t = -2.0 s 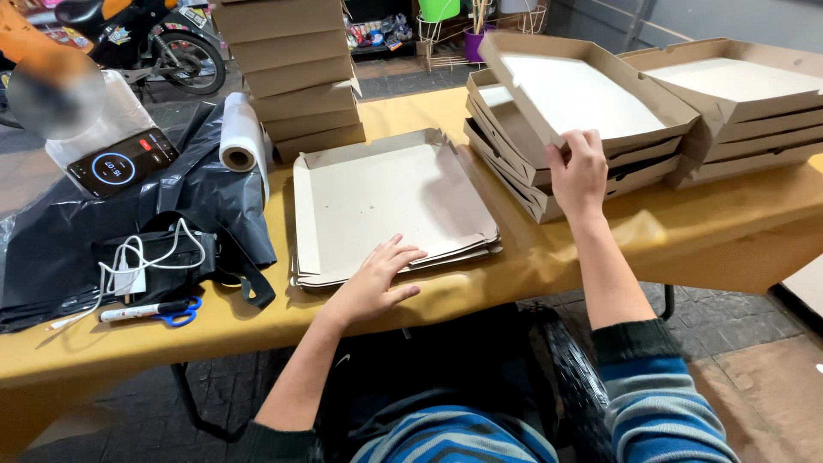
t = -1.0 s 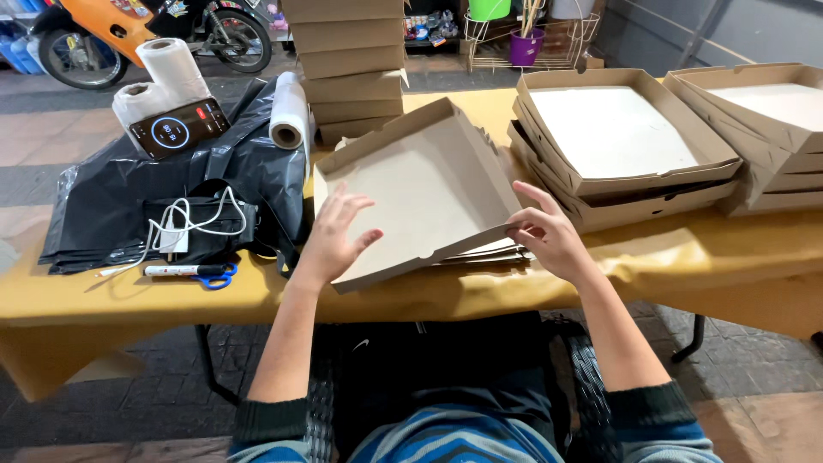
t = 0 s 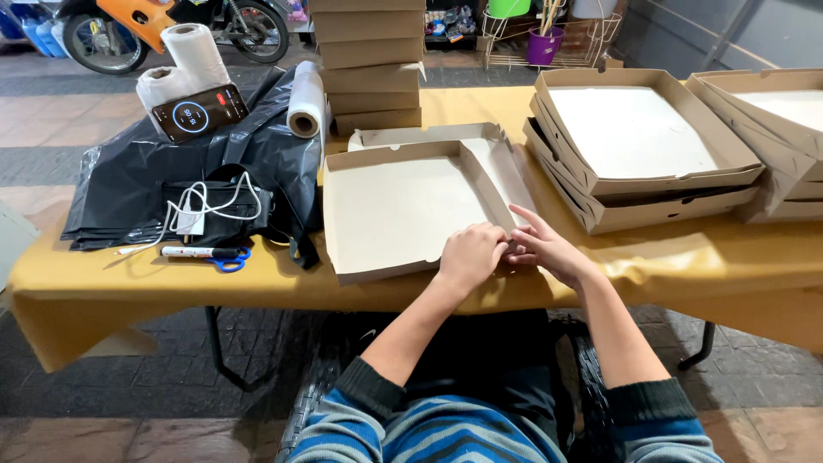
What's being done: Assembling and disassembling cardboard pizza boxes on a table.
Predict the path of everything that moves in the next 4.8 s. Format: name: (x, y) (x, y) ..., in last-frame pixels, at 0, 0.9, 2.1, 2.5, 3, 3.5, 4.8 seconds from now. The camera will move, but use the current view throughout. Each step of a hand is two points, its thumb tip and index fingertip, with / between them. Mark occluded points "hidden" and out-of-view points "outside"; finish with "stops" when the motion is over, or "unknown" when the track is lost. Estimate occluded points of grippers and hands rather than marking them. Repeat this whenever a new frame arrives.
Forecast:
brown cardboard pizza box tray: (411, 210) (410, 208) (456, 203) (454, 198) (453, 191) (462, 185) (462, 207)
left hand: (505, 248)/(503, 241) (503, 237)/(504, 232) (374, 247)/(389, 257) (415, 267)/(411, 266) (431, 261)/(426, 264) (442, 254)/(444, 238) (375, 253)/(376, 255)
right hand: (512, 232)/(511, 206) (514, 233)/(508, 212) (580, 206)/(575, 200) (570, 198)/(566, 195) (489, 226)/(499, 209) (504, 237)/(502, 218) (574, 201)/(563, 198)

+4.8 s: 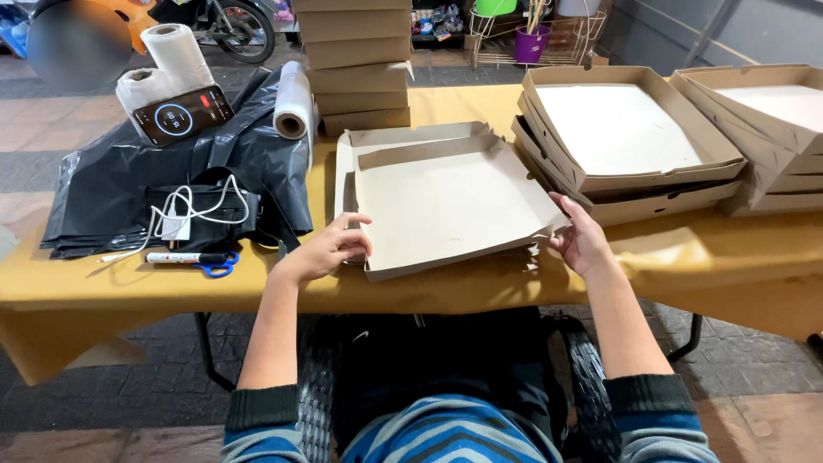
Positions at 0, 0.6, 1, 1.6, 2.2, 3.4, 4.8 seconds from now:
brown cardboard pizza box tray: (453, 206) (455, 207) (455, 207) (449, 208) (455, 195) (463, 183) (444, 204)
left hand: (366, 254)/(368, 256) (387, 264)/(384, 268) (382, 270)/(374, 271) (376, 274)/(362, 266) (383, 256)/(387, 244) (369, 216)/(376, 204) (352, 249)/(357, 251)
right hand: (563, 198)/(552, 194) (561, 202)/(553, 197) (562, 210)/(556, 203) (554, 221)/(553, 202) (583, 191)/(570, 189) (549, 214)/(571, 171) (544, 232)/(542, 202)

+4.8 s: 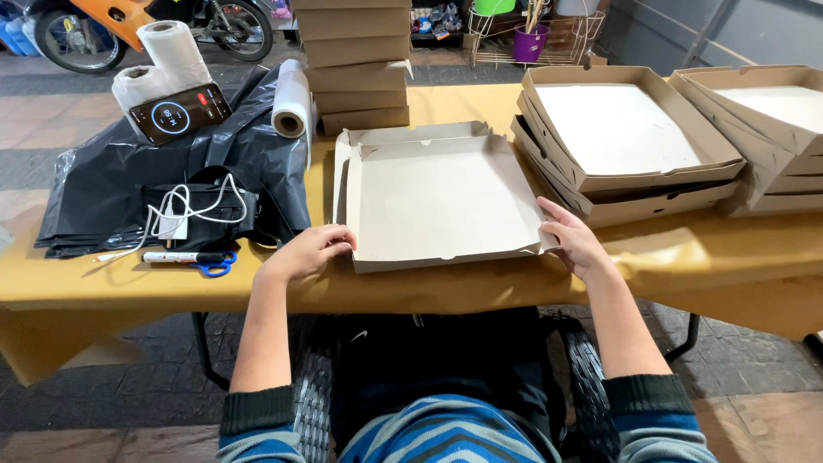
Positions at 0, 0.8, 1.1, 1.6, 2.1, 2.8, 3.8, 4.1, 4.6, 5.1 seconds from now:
brown cardboard pizza box tray: (444, 202) (446, 206) (443, 203) (435, 199) (428, 187) (430, 188) (519, 159) stops
left hand: (352, 247)/(356, 248) (360, 250)/(362, 257) (358, 247)/(360, 259) (360, 255)/(356, 255) (353, 254)/(338, 228) (351, 231)/(347, 211) (493, 217)/(496, 198) (565, 174)/(579, 160) (569, 152)/(571, 159) (577, 145)/(588, 151)
right hand: (543, 230)/(542, 200) (549, 229)/(546, 199) (547, 228)/(544, 198) (546, 219)/(544, 197) (527, 202)/(526, 183) (515, 222)/(520, 195) (582, 188)/(590, 170) (592, 196)/(609, 171) stops

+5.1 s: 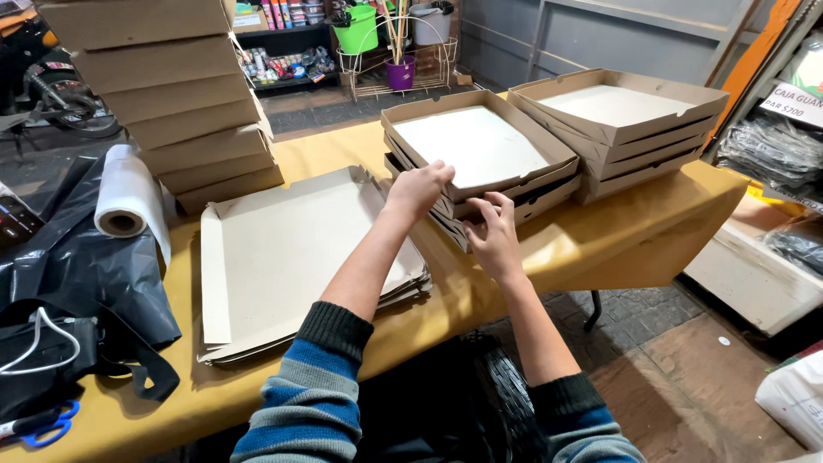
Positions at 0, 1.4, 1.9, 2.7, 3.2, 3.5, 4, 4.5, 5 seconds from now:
brown cardboard pizza box tray: (472, 145) (248, 253) (297, 263) (316, 254) (335, 239) (338, 249) stops
left hand: (436, 179)/(447, 181) (355, 302)/(331, 293) (388, 301)/(389, 289) (355, 305)/(349, 296) (226, 338)/(254, 334) (236, 335)/(258, 344) (256, 331)/(278, 336) (270, 343)/(273, 333) (304, 356)/(307, 343)
right hand: (463, 225)/(468, 201) (370, 276)/(370, 249) (385, 270)/(392, 238) (421, 269)/(412, 224) (438, 250)/(434, 214) (439, 240)/(433, 219) (426, 245)/(430, 217) (443, 247)/(438, 212) (427, 228)/(439, 210)

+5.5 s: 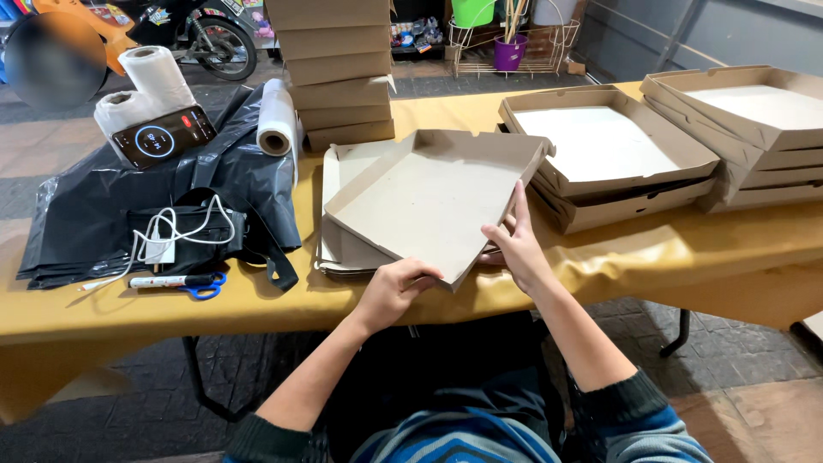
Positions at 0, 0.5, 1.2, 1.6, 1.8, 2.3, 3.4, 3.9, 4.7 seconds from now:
brown cardboard pizza box tray: (437, 203) (449, 200) (454, 203) (453, 221) (452, 225) (445, 216) (419, 210) (434, 205) (436, 215)
left hand: (436, 281)/(444, 277) (391, 255)/(393, 244) (344, 263)/(348, 269) (357, 284)/(360, 292) (360, 281)/(366, 293) (368, 278)/(379, 290) (445, 307)/(466, 278) (337, 238)/(356, 234) (342, 264)/(354, 275)
right hand: (483, 224)/(524, 181) (539, 214)/(563, 176) (565, 191)/(550, 181) (556, 197)/(537, 200) (556, 198)/(545, 202) (559, 193)/(534, 193) (479, 227)/(507, 193) (526, 227)/(537, 196) (532, 229)/(538, 202)

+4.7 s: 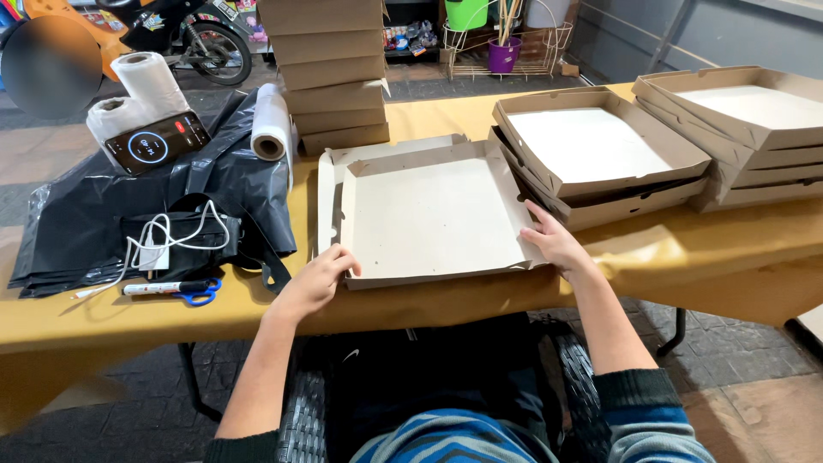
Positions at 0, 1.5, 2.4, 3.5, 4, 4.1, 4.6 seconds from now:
brown cardboard pizza box tray: (433, 216) (432, 218) (408, 206) stops
brown cardboard pizza box tray: (592, 143) (592, 143) (592, 143) (592, 143) (604, 142) (603, 137) (494, 104)
left hand: (340, 267)/(352, 278) (357, 283)/(359, 281) (346, 270)/(336, 244) (379, 269)/(377, 248) (412, 284)/(413, 258) (407, 280)/(407, 253) (370, 253)/(354, 220)
right hand: (529, 229)/(535, 203) (526, 229)/(528, 198) (489, 216)/(498, 184) (550, 203)/(569, 174) (562, 200)/(582, 196) (572, 192)/(591, 192) (546, 202)/(561, 195)

